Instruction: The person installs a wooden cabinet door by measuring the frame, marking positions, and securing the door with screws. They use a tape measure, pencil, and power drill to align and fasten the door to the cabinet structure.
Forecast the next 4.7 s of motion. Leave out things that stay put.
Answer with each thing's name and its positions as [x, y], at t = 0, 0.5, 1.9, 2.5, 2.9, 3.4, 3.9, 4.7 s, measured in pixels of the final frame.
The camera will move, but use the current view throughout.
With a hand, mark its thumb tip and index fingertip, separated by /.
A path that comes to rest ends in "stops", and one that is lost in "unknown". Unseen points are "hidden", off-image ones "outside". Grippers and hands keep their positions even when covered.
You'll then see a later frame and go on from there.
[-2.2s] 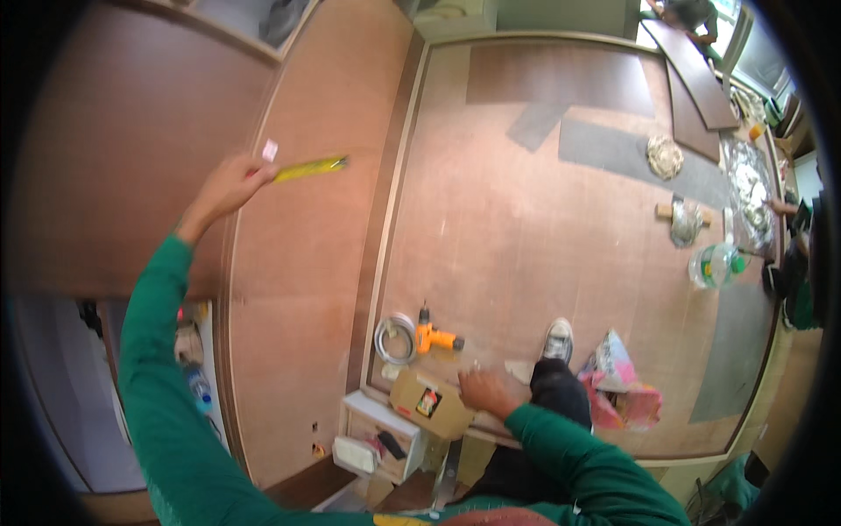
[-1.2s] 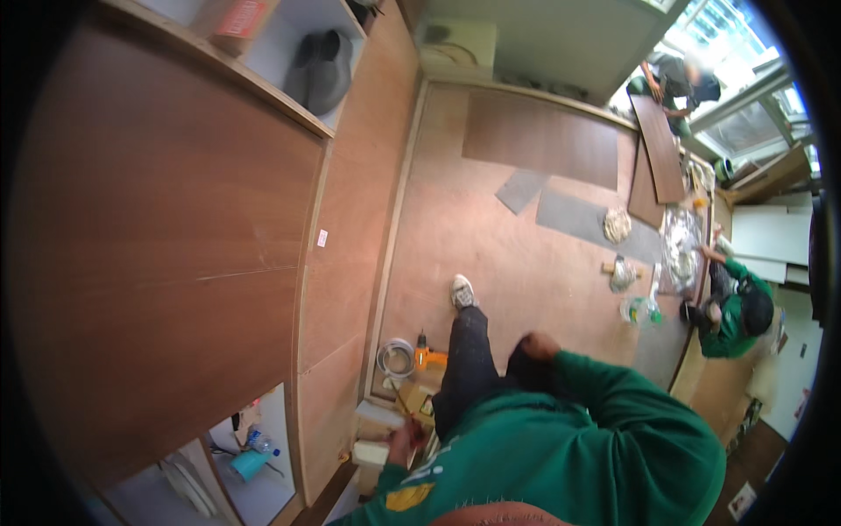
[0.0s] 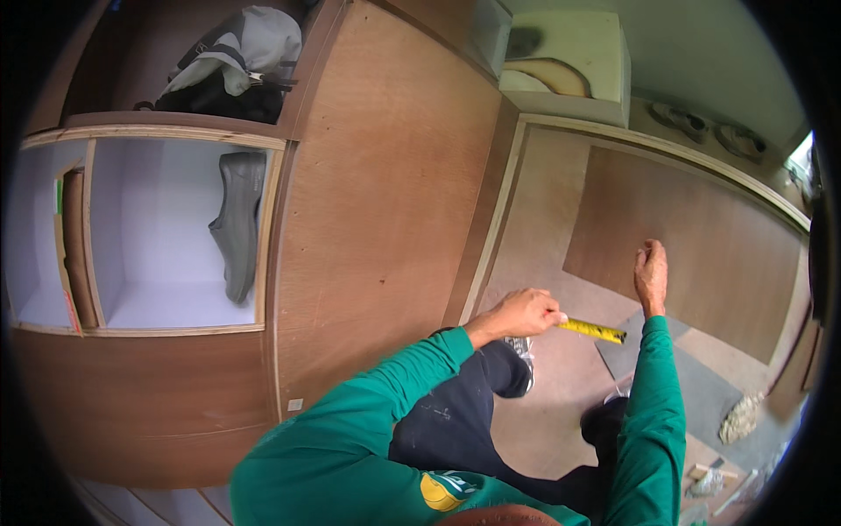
red tape measure with yellow blade: [585, 327] [614, 283] [294, 10] [326, 2] outside outside outside outside
left hand: [561, 319]/[551, 318] [592, 269]/[578, 266] [268, 4]/[247, 8] outside outside outside outside outside
right hand: [645, 251]/[649, 243] [644, 198]/[649, 191] [624, 223]/[638, 212] stops

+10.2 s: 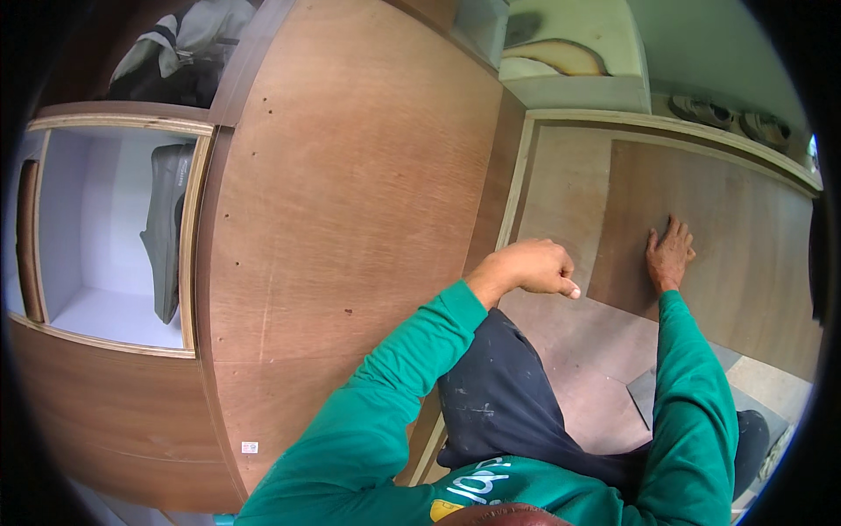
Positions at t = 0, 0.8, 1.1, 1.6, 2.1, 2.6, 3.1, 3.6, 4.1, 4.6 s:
left hand: [578, 295]/[552, 286] [568, 216]/[558, 181] [574, 224]/[565, 186] [568, 222]/[559, 184] outside [250, 3]/[248, 6] outside stops
right hand: [658, 232]/[674, 216] [624, 246]/[647, 226] [633, 258]/[652, 230] [488, 118]/[496, 119] outside outside outside outside outside outside

